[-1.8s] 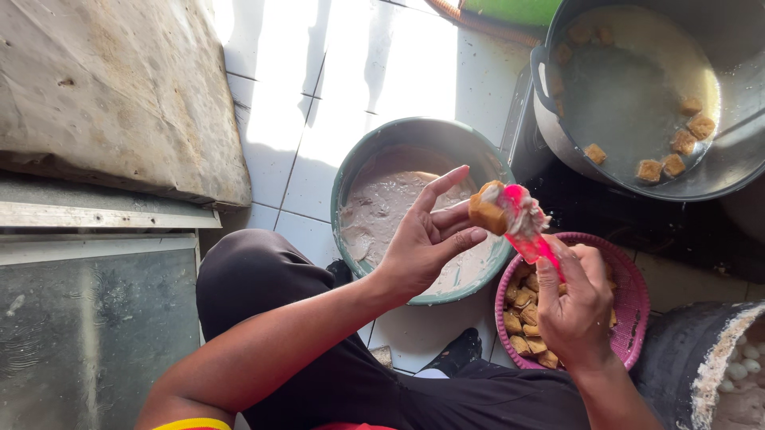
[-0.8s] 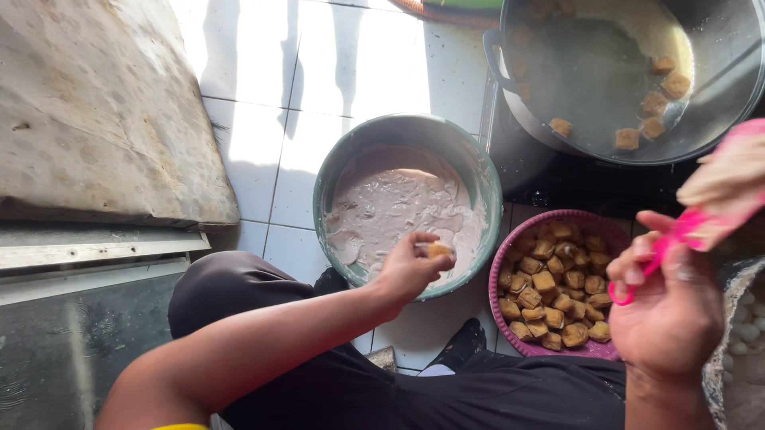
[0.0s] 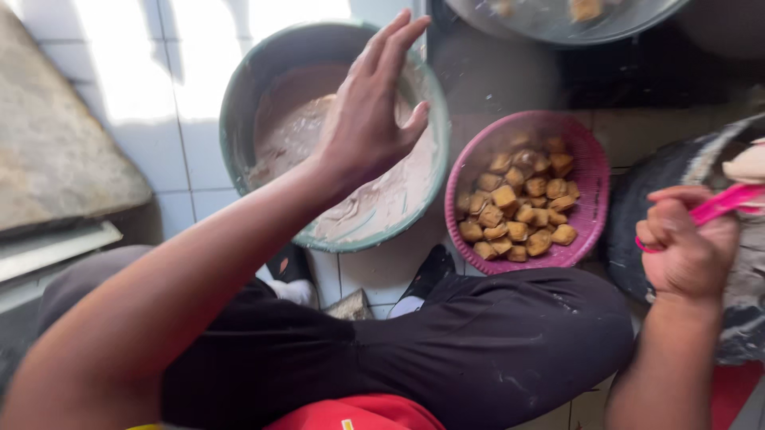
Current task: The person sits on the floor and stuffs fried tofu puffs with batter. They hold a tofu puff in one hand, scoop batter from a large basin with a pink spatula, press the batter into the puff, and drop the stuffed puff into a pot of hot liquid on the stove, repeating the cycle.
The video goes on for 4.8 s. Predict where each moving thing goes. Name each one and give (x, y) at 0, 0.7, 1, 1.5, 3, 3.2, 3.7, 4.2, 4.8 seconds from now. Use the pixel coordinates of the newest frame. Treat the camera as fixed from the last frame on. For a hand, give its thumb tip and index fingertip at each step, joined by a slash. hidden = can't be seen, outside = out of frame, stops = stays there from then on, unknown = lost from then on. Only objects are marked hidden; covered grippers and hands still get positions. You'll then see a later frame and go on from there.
pink spatula: (739, 185) (619, 138) (430, 84) hidden (467, 138) (437, 170) (441, 157) (438, 154) (534, 130)
fried tofu puff: hidden (546, 206) (403, 195) (352, 171) (411, 222) (362, 171) (384, 157) (311, 137) (362, 166)
left hand: (422, 108)/(418, 20) (397, 203)/(417, 166) (376, 168)/(423, 185) (340, 170)/(355, 145) (404, 208)/(411, 209) (362, 164)/(364, 165) (377, 209)/(371, 142) (331, 161)/(319, 123) (374, 180)/(367, 156)
right hand: (662, 201)/(662, 206) (552, 211)/(553, 189) (417, 193)/(405, 166) (389, 204)/(381, 198) (445, 216)/(445, 203) (463, 202)/(432, 211) (469, 185)/(466, 157) (472, 185)/(471, 157) (558, 187)/(500, 187)

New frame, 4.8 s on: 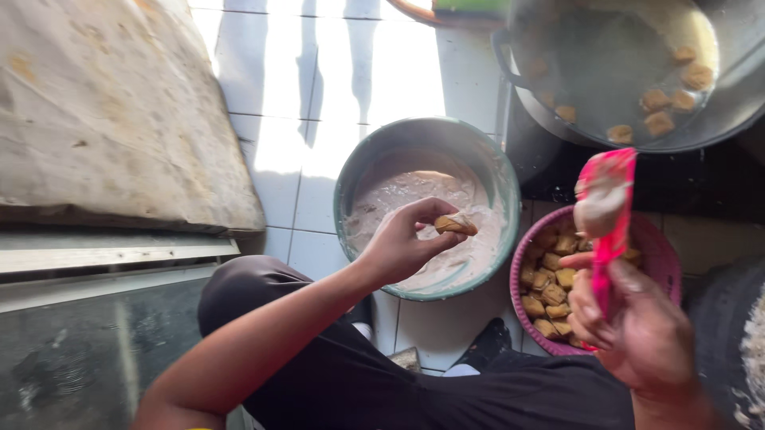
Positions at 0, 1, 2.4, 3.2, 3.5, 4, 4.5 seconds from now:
pink spatula: (605, 215) (633, 266) (537, 184) (524, 202) (513, 213) (478, 251) (489, 247)
fried tofu puff: hidden hidden (477, 226) (502, 206) (461, 189) (552, 122) hidden
left hand: (464, 237)/(459, 219) (465, 209)/(462, 203) (477, 214)/(465, 227) (483, 232)/(461, 165) (467, 202)/(440, 152) (549, 146)/(543, 104) (580, 108)/(586, 85)
right hand: (627, 264)/(573, 259) (595, 298)/(618, 311) (520, 244)/(516, 241) (547, 231)/(551, 205) (542, 236)/(545, 212) (489, 254)/(492, 249) (557, 193)/(576, 193)

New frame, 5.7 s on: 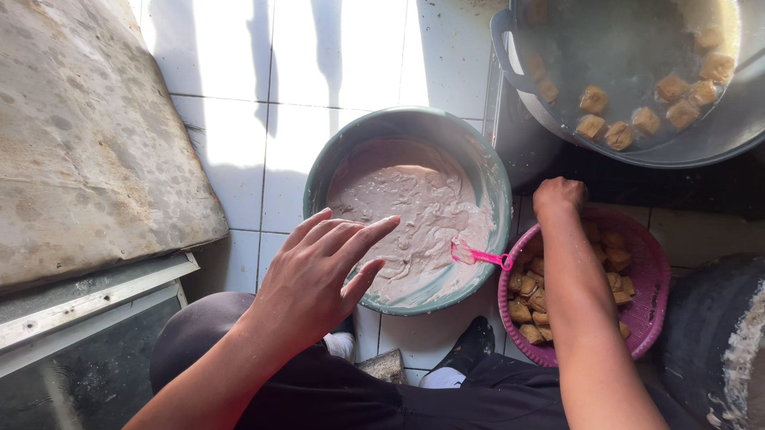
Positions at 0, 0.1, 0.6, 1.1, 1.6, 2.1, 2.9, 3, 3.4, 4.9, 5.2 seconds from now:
pink spatula: (476, 254) (476, 254) (476, 254) (476, 254) (476, 254) (476, 254) (476, 254) (476, 254) (454, 256) (504, 225) (541, 227)
fried tofu puff: hidden hidden hidden hidden hidden hidden (542, 220) (477, 239) (356, 232) (458, 272) (489, 289)
left hand: (385, 266)/(396, 214) (385, 269)/(396, 217) (383, 270)/(392, 222) (382, 272)/(390, 225) (380, 277)/(386, 232) (387, 293)/(398, 247) (409, 281)/(413, 220) (415, 276)/(406, 201) (351, 237)/(365, 218) (465, 265)/(453, 255) (486, 285)/(486, 283)
right hand: (545, 191)/(554, 193) (546, 196)/(554, 194) (544, 206)/(557, 196) (547, 205)/(557, 199) (545, 202)/(556, 198) (617, 177)/(614, 191) (552, 224)/(558, 218) (502, 246)/(506, 232) (458, 230)/(465, 219) (479, 286)/(481, 268) (507, 285)/(508, 279)

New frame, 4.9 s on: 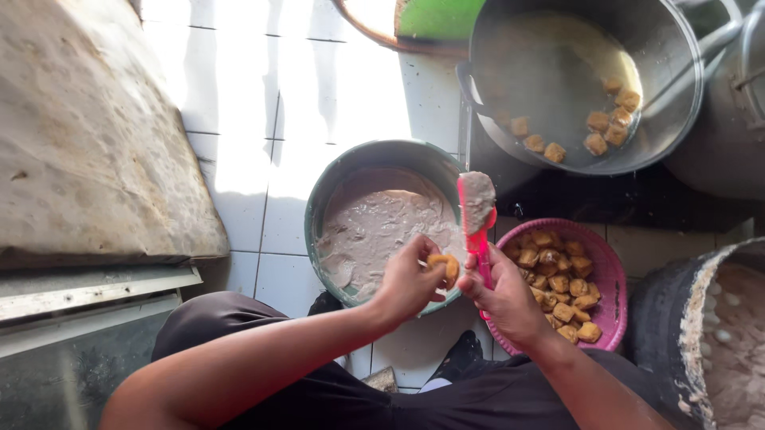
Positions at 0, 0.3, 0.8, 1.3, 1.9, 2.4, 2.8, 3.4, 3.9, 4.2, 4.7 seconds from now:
pink spatula: (477, 221) (507, 222) (502, 226) (504, 216) (472, 233) (644, 194) (728, 269) (595, 254) (510, 217) (501, 226) (513, 217)
fried tofu puff: (442, 269) (469, 280) (449, 219) (468, 212) (441, 203) (499, 176) hidden hidden hidden hidden hidden
fried tofu puff: hidden hidden hidden hidden hidden hidden hidden (571, 267) (473, 275) (457, 259) (470, 279)
left hand: (448, 261)/(438, 255) (466, 275)/(466, 277) (447, 221)/(448, 224) (456, 233)/(455, 199) (442, 219)/(453, 186) (512, 180)/(504, 161) (480, 184)/(480, 151) (430, 304)/(432, 278) (462, 270)/(480, 260) (454, 268)/(448, 271) (450, 268)/(463, 269)
right hand: (461, 276)/(462, 264) (484, 275)/(485, 272) (514, 253)/(484, 258) (518, 247)/(522, 231) (500, 264)/(502, 248) (637, 239)/(587, 231) (685, 275)/(674, 284) (568, 273)/(579, 271) (489, 284)/(485, 276) (453, 289)/(464, 273) (482, 279)/(476, 276)

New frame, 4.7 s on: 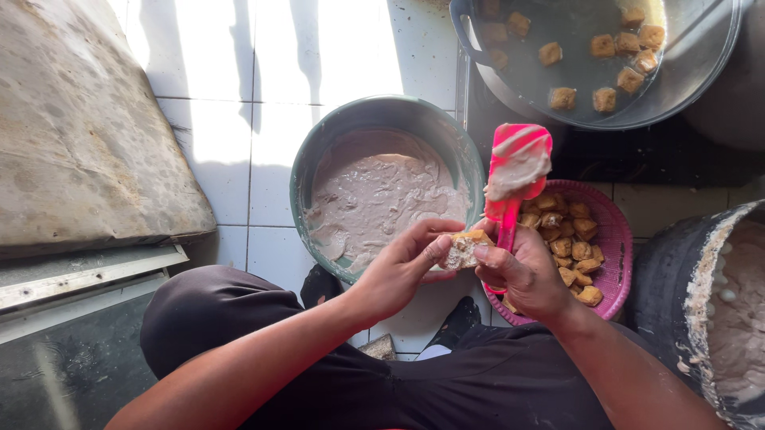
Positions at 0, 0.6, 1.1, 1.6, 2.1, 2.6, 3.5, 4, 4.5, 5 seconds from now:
pink spatula: (514, 179) (462, 197) (466, 210) (536, 164) (737, 139) (647, 198) (555, 224) (513, 234) (479, 242) (452, 248)
fried tofu puff: (466, 248) (445, 210) (409, 200) (406, 186) hidden hidden hidden hidden hidden hidden
fried tofu puff: hidden hidden hidden hidden hidden hidden (494, 284) (364, 232) (346, 216) (385, 251)
left hand: (444, 239)/(458, 237) (425, 221)/(441, 209) (422, 212)/(417, 193) (418, 193)/(417, 185) (588, 112)/(581, 93) (463, 194)/(458, 176) (438, 240)/(467, 246) (359, 231)/(364, 213) (342, 224)/(350, 208) (388, 250)/(372, 242)
right hand: (479, 248)/(472, 245) (482, 232)/(467, 226) (484, 234)/(484, 218) (547, 207)/(520, 202) (709, 195)/(657, 184) (597, 232)/(602, 227) (510, 295)/(503, 270) (453, 242)/(449, 237) (448, 260)/(446, 249) (467, 291)/(465, 297)

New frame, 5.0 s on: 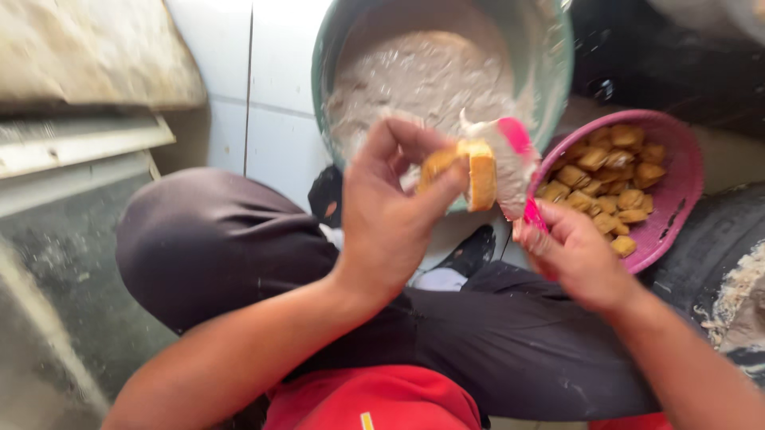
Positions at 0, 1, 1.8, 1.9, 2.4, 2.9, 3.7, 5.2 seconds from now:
pink spatula: (512, 173) (536, 157) (568, 157) (576, 166) (546, 164) outside (671, 204) (677, 90)
fried tofu puff: (461, 174) (506, 144) (509, 144) (499, 128) (539, 184) hidden hidden hidden
fried tofu puff: hidden hidden hidden hidden hidden hidden (617, 224) (521, 172)
left hand: (466, 174)/(444, 158) (496, 151)/(498, 115) (505, 170)/(494, 40) (489, 150)/(516, 38) (529, 206)/(545, 61) (648, 40)/outside (464, 150)/(496, 57) (526, 169)/(541, 163)
right hand: (520, 228)/(510, 232) (566, 209)/(545, 193) (598, 199)/(615, 185) (598, 205)/(612, 188) (580, 209)/(531, 214) outside (620, 218)/(624, 217) (547, 192)/(550, 179)

